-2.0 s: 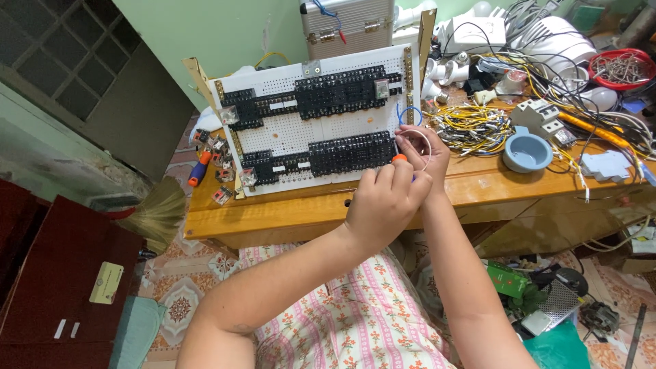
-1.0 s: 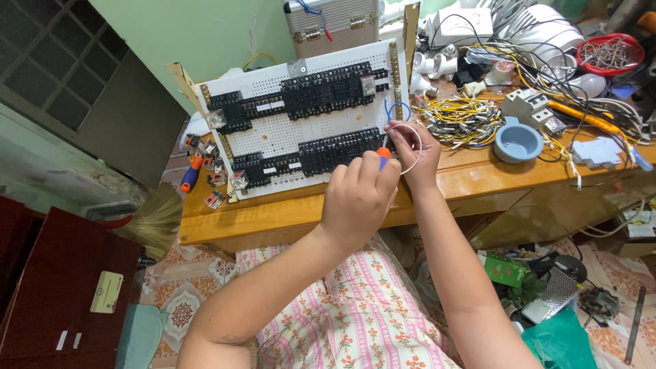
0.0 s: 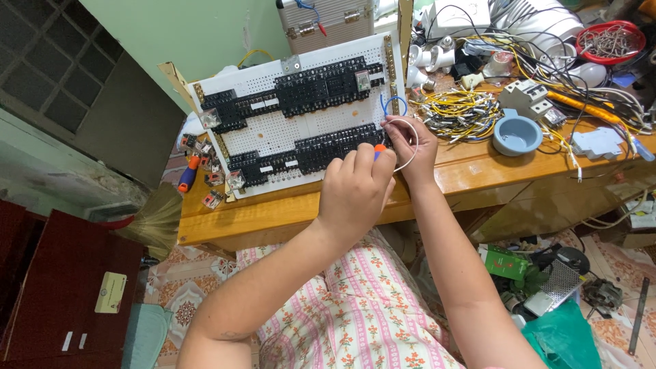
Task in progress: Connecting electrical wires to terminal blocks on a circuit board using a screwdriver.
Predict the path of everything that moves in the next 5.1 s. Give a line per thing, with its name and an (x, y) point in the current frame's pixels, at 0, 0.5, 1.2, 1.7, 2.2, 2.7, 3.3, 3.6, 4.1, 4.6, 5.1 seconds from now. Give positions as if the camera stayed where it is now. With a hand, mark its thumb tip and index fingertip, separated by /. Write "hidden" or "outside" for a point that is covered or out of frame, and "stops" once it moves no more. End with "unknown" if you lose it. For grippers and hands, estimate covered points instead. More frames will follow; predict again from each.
orange and blue screwdriver: (379, 150) (381, 148) (400, 155) (414, 160) (394, 154) (403, 160) (387, 154) (364, 207) (307, 245) (296, 217) (360, 78)
short white wire: (415, 132) (416, 133) (408, 125) (409, 128) (410, 127) (409, 125) (406, 121) (440, 141) hidden hidden hidden
left hand: (388, 168)/(387, 157) (389, 167)/(389, 157) (416, 164)/(419, 154) (410, 158)/(416, 156) (415, 175)/(420, 143) (415, 174)/(419, 135) (399, 172)/(410, 146) (358, 222)/(360, 208) (284, 252)/(288, 240) (292, 229)/(287, 217) (370, 84)/(365, 63)
right hand: (384, 124)/(387, 116) (383, 125)/(386, 117) (381, 127)/(386, 116) (381, 126)/(386, 117) (379, 124)/(384, 115) (380, 125)/(384, 115) (384, 120)/(388, 113) (421, 128)/(421, 124) (482, 56)/(478, 57) (457, 93)/(455, 77) (377, 97)/(383, 93)

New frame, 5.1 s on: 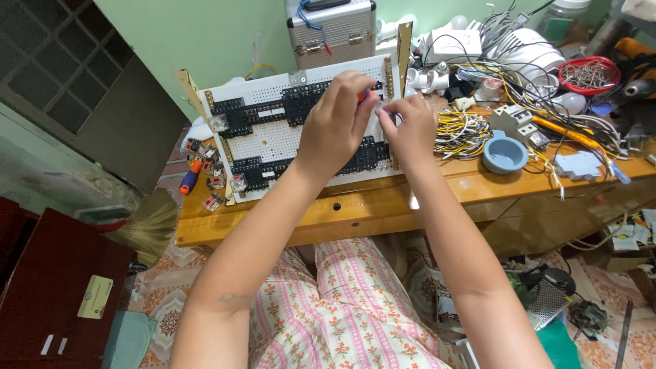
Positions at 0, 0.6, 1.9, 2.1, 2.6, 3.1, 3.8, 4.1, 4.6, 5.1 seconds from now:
orange and blue screwdriver: (367, 93) (383, 90) (368, 110) (348, 136) (337, 192) (337, 190) (374, 148) (376, 156) (389, 167) (397, 157)
short blue wire: hidden hidden (402, 115) (406, 106) (397, 90) (424, 122) (429, 119) (429, 122) (428, 120) (424, 117)
left hand: (376, 99)/(372, 80) (386, 94)/(386, 82) (372, 108)/(370, 70) (352, 140)/(339, 107) (328, 193)/(316, 169) (321, 188)/(322, 175) (375, 157)/(370, 137) (379, 163)/(377, 148) (393, 168)/(393, 154) (404, 171)/(407, 162)
right hand: (379, 113)/(384, 111) (379, 112)/(384, 118) (429, 106)/(426, 105) (441, 80)/(432, 83) (415, 63)/(405, 65) (380, 138)/(385, 120) (386, 136)/(391, 127) stops

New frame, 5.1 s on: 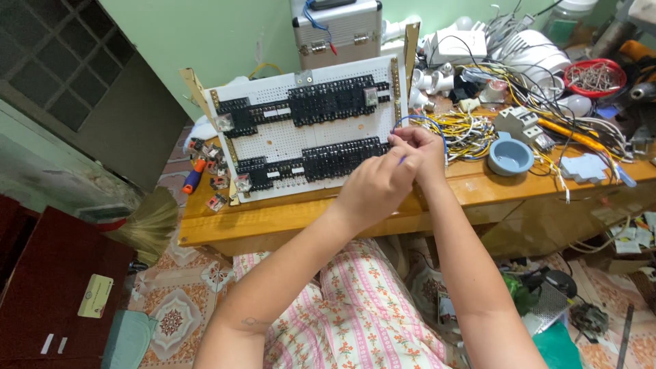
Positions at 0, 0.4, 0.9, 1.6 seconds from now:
left hand: (409, 174)/(412, 165) (413, 171)/(419, 166) (422, 178)/(429, 163) (423, 173)/(433, 147)

